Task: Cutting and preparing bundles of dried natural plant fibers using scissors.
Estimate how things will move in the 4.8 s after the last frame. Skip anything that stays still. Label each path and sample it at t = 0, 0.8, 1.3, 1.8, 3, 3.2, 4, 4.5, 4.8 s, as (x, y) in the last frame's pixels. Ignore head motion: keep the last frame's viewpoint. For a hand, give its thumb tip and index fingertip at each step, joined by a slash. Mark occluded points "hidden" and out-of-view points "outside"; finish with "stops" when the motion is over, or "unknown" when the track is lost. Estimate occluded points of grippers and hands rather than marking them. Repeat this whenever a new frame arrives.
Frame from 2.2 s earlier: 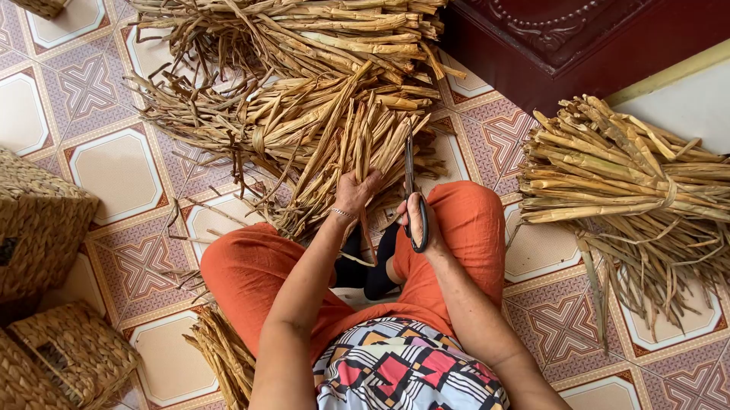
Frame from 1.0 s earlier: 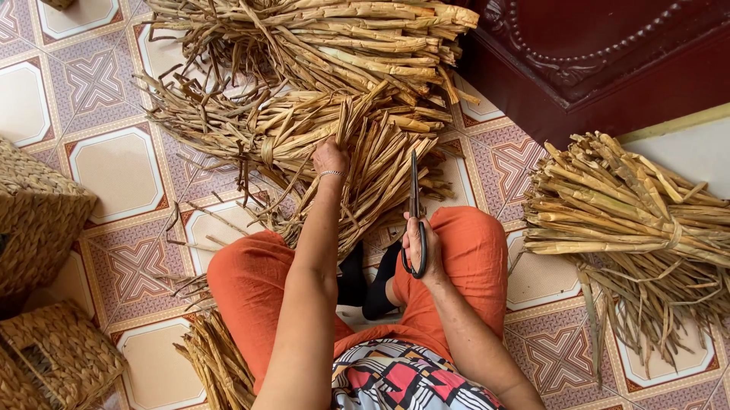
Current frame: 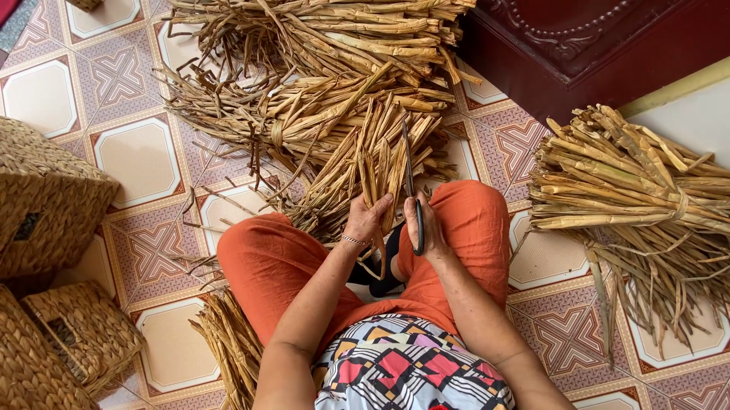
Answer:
large black-handled scissors: (412, 194) (421, 191) (414, 193) (408, 194) (411, 190) (403, 194) (408, 205) (408, 199) (427, 187)
handful of dried plant stalks: (374, 188) (340, 153) (356, 151) (366, 189) (334, 156) (343, 162) (369, 189) (366, 193) (317, 168)
left hand: (388, 195)/(390, 193) (355, 154)/(352, 155) (365, 155)/(367, 156) (383, 194)/(383, 190) (339, 159)/(334, 150) (358, 163)/(359, 161) (382, 187)/(383, 186) (379, 192)/(383, 195) (334, 160)/(329, 159)
right hand: (411, 197)/(409, 206) (419, 189)/(408, 190) (415, 194)/(409, 188) (410, 197)/(402, 199) (408, 190)/(402, 190) (403, 196)/(394, 195) (405, 207)/(405, 203) (406, 202)/(397, 205) (427, 188)/(413, 186)

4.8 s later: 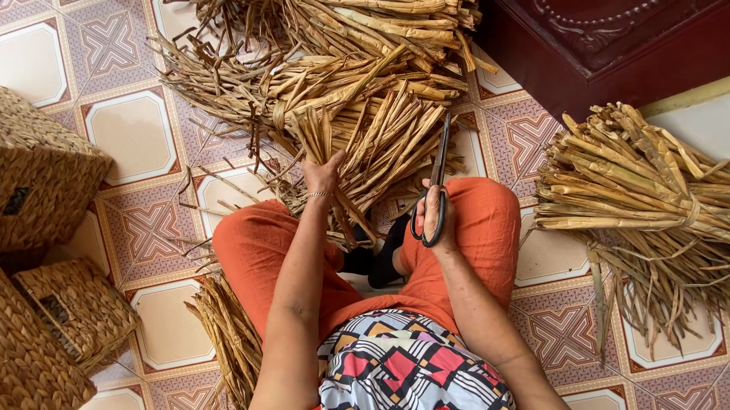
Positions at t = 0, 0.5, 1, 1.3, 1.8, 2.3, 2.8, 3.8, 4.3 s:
large black-handled scissors: (436, 186) (419, 185) (419, 186) (424, 189) (433, 182) (427, 182) (421, 184) (450, 180) (443, 178)
handful of dried plant stalks: (321, 157) (347, 137) (373, 172) (385, 180) (344, 137) (361, 128) (369, 166) (347, 136) (380, 119)
left hand: (339, 150)/(333, 149) (357, 142)/(354, 138) (390, 176)/(392, 174) (404, 188)/(402, 188) (357, 140)/(355, 133) (370, 137)/(363, 131) (386, 175)/(386, 172) (367, 144)/(363, 143) (388, 128)/(381, 127)
right hand: (436, 187)/(422, 183) (419, 185)/(411, 180) (418, 193)/(413, 198) (421, 195)/(419, 201) (432, 183)/(420, 178) (426, 183)/(417, 178) (424, 191)/(414, 182) (451, 180)/(434, 177) (442, 180)/(430, 176)

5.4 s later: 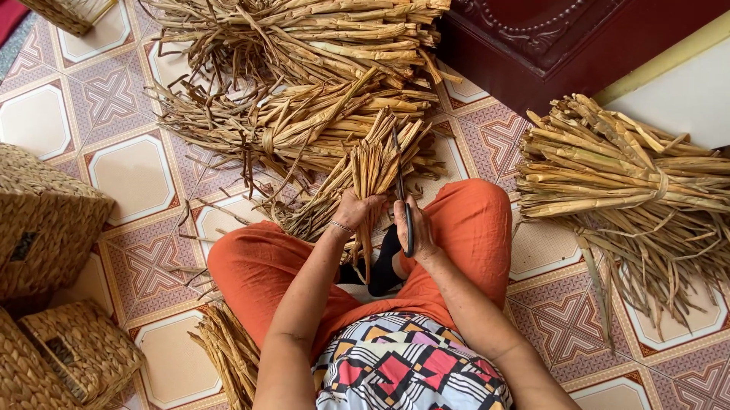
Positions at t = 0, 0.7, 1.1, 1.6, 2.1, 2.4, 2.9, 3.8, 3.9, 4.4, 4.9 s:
large black-handled scissors: (403, 197) (407, 211) (378, 194) (410, 186) (399, 189) (398, 192) (391, 197) (402, 180) (402, 179) (396, 177) (397, 185)
handful of dried plant stalks: (370, 184) (351, 158) (326, 159) (320, 169) (341, 200) (345, 208) (349, 193) (334, 131) (335, 133) (329, 130) (340, 130)
left hand: (384, 194)/(386, 193) (363, 166)/(363, 165) (339, 163)/(332, 157) (337, 171)/(332, 170) (362, 206)/(358, 199) (365, 209)/(363, 204) (362, 191)/(364, 188) (348, 137)/(339, 142) (344, 141)/(327, 142) (340, 140)/(336, 133) (337, 142)/(327, 151)
right hand: (399, 202)/(400, 206) (403, 187)/(398, 209) (367, 187)/(376, 205) (412, 171)/(400, 185) (408, 193)/(392, 175) (394, 199)/(394, 202) (386, 203)/(387, 198) (399, 181)/(394, 182) (399, 178)/(394, 179) (394, 178)/(388, 178) (395, 184)/(389, 182)

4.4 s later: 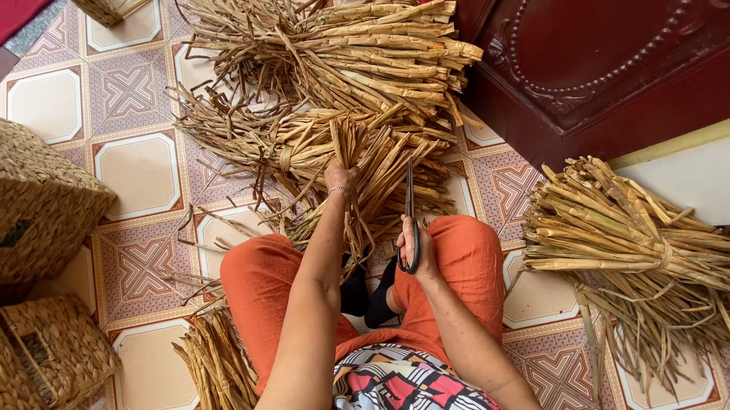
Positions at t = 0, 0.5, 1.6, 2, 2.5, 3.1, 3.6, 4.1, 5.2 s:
large black-handled scissors: (409, 218) (408, 224) (396, 266) (403, 247) (411, 258) (412, 307) (375, 311) (367, 314) (367, 334)
handful of dried plant stalks: (346, 157) (355, 156) (353, 247) (308, 228) (202, 225) (25, 219) (47, 267) (53, 269) (72, 304)
left hand: (356, 169)/(352, 161) (350, 167)/(339, 175) (371, 253)/(369, 244) (339, 237)/(338, 222) unknown
right hand: (408, 219)/(401, 216) (408, 224)/(401, 220) (392, 276)/(395, 255) (375, 284)/(386, 238) (408, 262)/(400, 255) (435, 323)/(394, 291) (398, 321)/(356, 298) (388, 330)/(353, 306) (392, 352)/(351, 321)

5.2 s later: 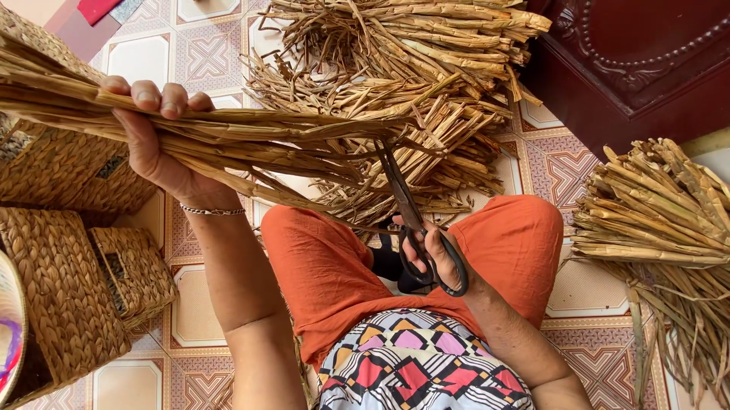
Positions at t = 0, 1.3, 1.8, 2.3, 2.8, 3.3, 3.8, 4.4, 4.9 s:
large black-handled scissors: (413, 222) (439, 254) (415, 219) (421, 208) (391, 168) (406, 183) (421, 146) (414, 146) (421, 172)
handful of dried plant stalks: (194, 129) (164, 96) (173, 87) (228, 66) (279, 47) (325, 29) (345, 19) (374, 4) (110, 117)
left hand: (118, 114)/(127, 104) (15, 80)/(35, 69) (69, 64)/(74, 36) unknown
right hand: (436, 230)/(397, 217) (463, 269)/(422, 247) (432, 220)/(396, 220) (410, 212)/(416, 201) (380, 179)/(404, 168) (397, 192)/(417, 189) (407, 152)/(429, 147) (399, 128)/(406, 137) (411, 164)/(420, 179)

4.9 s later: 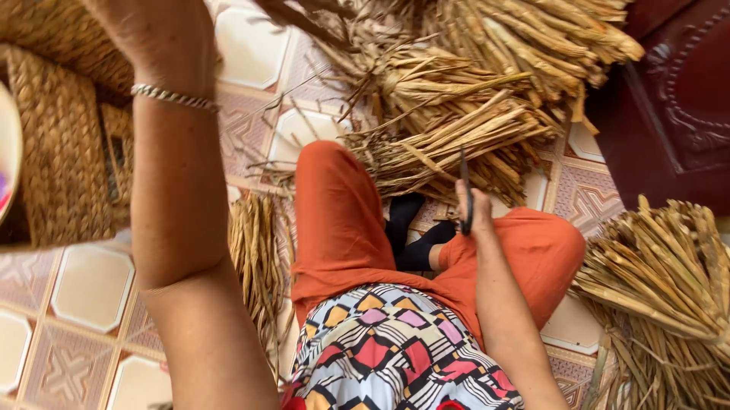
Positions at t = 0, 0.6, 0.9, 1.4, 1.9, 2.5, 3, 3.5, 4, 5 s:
large black-handled scissors: (465, 194) (503, 201) (507, 204) (508, 197) (527, 218) (526, 240) (547, 222) (564, 220) (544, 225) (501, 247)
handful of dried plant stalks: (294, 14) (187, 250) (240, 260) (258, 258) stops
single dried plant stalk: hidden hidden hidden hidden hidden hidden (506, 215) (511, 226) (498, 224) (473, 226)
left hand: outside (226, 195)/(209, 188) (281, 224)/(250, 217) (288, 227)/(247, 216) (418, 160)/(422, 153) (447, 194)/(449, 190) (458, 234)/(458, 232) (483, 253)/(487, 234) (493, 233)/(497, 225) (488, 215)/(488, 217)
right hand: (460, 181)/(459, 198) (498, 194)/(493, 205) (502, 196)/(496, 208) (506, 194)/(497, 199) (522, 218)/(515, 212) (532, 244)/(514, 230) (522, 224)/(533, 210) (524, 221)/(552, 208) (506, 231)/(527, 217) (503, 261)/(504, 232)

